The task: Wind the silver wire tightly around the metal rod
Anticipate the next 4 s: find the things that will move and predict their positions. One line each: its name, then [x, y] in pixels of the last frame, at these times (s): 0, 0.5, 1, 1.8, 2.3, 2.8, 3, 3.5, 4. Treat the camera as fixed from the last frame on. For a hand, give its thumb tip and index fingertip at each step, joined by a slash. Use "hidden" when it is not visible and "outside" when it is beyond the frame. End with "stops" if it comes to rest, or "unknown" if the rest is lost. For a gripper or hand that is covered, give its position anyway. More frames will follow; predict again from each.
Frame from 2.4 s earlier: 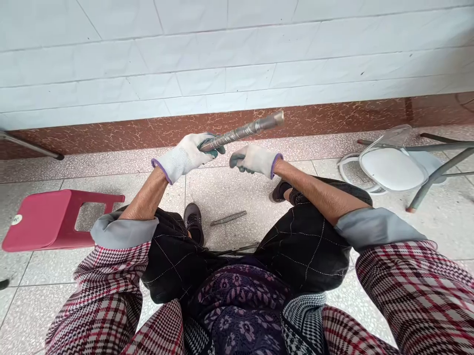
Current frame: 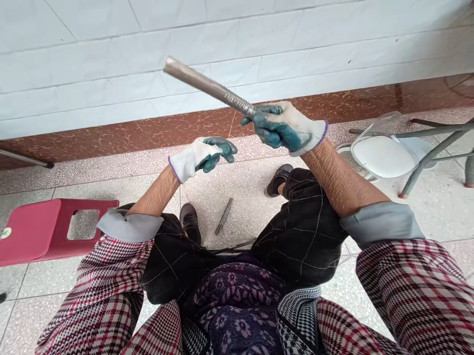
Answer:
wire-wrapped metal rod: [226, 96] [238, 53] [239, 82] [279, 19] [272, 22] [287, 11] outside [237, 50] [220, 109]
metal rod spool of silver wire: [224, 216] [223, 214] [226, 215] [232, 207] [232, 206] [236, 206] stops
left hand: [230, 150]/[230, 152] [233, 159]/[238, 160] [236, 153]/[239, 154] [235, 163]/[242, 161] [223, 157]/[234, 151] [218, 153]/[225, 140] [227, 157]/[233, 142] [241, 170]/[239, 170] [219, 153]/[223, 153]
right hand: [248, 118]/[247, 125] [251, 88]/[246, 100] [245, 101]/[250, 102] [246, 113]/[245, 91] [240, 98]/[247, 101] [243, 92]/[255, 93] [246, 95]/[255, 93] [237, 122]/[243, 115] [241, 137]/[247, 138]

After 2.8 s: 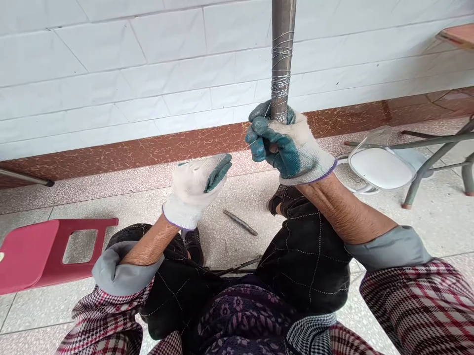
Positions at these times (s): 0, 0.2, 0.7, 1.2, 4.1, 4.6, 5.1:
wire-wrapped metal rod: [282, 54] [284, 44] [237, 83] [222, 131] [249, 173] [242, 179] [232, 188]
metal rod spool of silver wire: [241, 222] [241, 222] [241, 222] [241, 222] [236, 221] [232, 216] [232, 215]
left hand: [222, 173]/[228, 160] [230, 176]/[236, 161] [244, 188]/[242, 188] [222, 172]/[226, 171] [212, 167]/[216, 166] [211, 166]/[216, 165] [221, 166]/[227, 164]
right hand: [245, 119]/[255, 118] [248, 122]/[255, 118] [240, 144]/[245, 137] [243, 157]/[249, 157] [265, 174]/[260, 168] unknown

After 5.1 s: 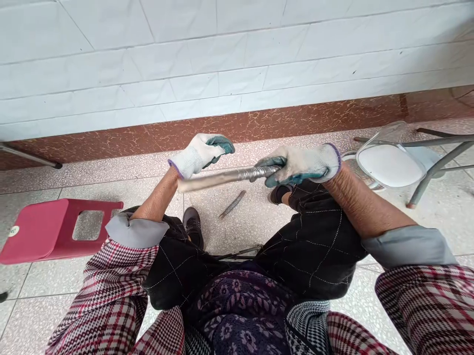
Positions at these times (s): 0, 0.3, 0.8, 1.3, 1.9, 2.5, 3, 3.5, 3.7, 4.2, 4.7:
wire-wrapped metal rod: [236, 176] [232, 120] [237, 135] [237, 114] [207, 119] [202, 119] [225, 156] [209, 151] [225, 166] [199, 114] [226, 133]
left hand: [226, 153]/[232, 152] [230, 160]/[236, 162] [232, 167]/[235, 167] [211, 144]/[212, 139] [205, 134]/[211, 131] [199, 136]/[201, 130] [203, 169]/[212, 158] [195, 155]/[198, 153] [210, 170]/[216, 161] [201, 133]/[200, 124] [221, 153]/[222, 150]
right hand: [261, 180]/[253, 172] [255, 137]/[253, 145] [258, 144]/[251, 136] [263, 123]/[250, 113] [239, 106]/[232, 76] [212, 143]/[212, 149] [232, 137]/[229, 141] [225, 152]/[220, 156] [237, 141]/[234, 144] [217, 157]/[210, 155] [218, 128]/[219, 130]

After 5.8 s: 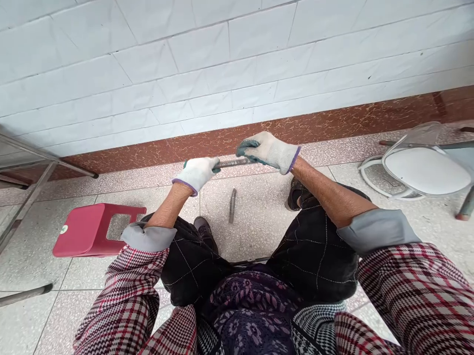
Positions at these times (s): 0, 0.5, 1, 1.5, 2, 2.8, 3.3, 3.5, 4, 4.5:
wire-wrapped metal rod: [228, 163] [232, 175] [236, 188] [215, 154] [228, 150] [210, 134] [233, 175] [218, 138] [224, 171] [213, 141]
metal rod spool of silver wire: [233, 206] [232, 205] [234, 204] [232, 204] [233, 204] [240, 213] [245, 214] [248, 217] [248, 217] [242, 223]
right hand: [242, 153]/[238, 157] [242, 152]/[242, 153] [247, 145]/[243, 148] [227, 190]/[225, 191] [238, 160]/[236, 163] [239, 166]/[236, 168] [246, 147]/[244, 149] [236, 165]/[236, 167] [248, 144]/[245, 146] [240, 184]/[237, 185]

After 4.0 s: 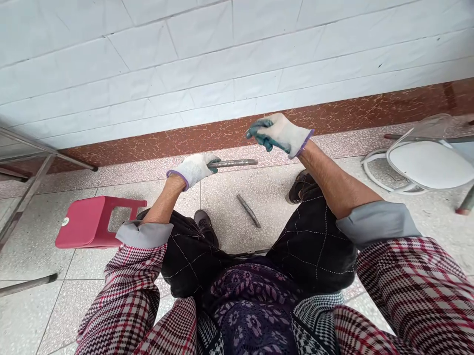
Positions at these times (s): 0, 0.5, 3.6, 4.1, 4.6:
wire-wrapped metal rod: [224, 164] [214, 132] hidden hidden [234, 162]
metal rod spool of silver wire: [249, 210] [242, 215] [223, 235] [229, 242] [226, 241]
left hand: [215, 170]/[219, 164] [209, 143]/[221, 151] unknown
right hand: [249, 135]/[247, 137] [241, 177]/[238, 178] [233, 205]/[228, 204] [257, 184]/[260, 185] [236, 200]/[236, 198]

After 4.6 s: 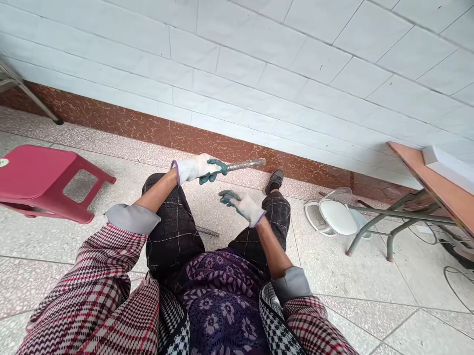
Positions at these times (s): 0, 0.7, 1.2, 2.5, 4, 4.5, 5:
wire-wrapped metal rod: [233, 168] [235, 152] [241, 145] [225, 153] [240, 160] [240, 175] [235, 159]
left hand: [219, 173]/[223, 174] [225, 162]/[225, 162] [224, 144]/[229, 140] [237, 155]/[239, 158] [223, 169]/[228, 169] [221, 165]/[224, 166] unknown
right hand: [223, 199]/[222, 198] [253, 146]/[247, 143] [246, 158]/[247, 160] [242, 163]/[241, 172] [251, 168]/[247, 166] [257, 183]/[249, 180] [250, 177]/[244, 172]

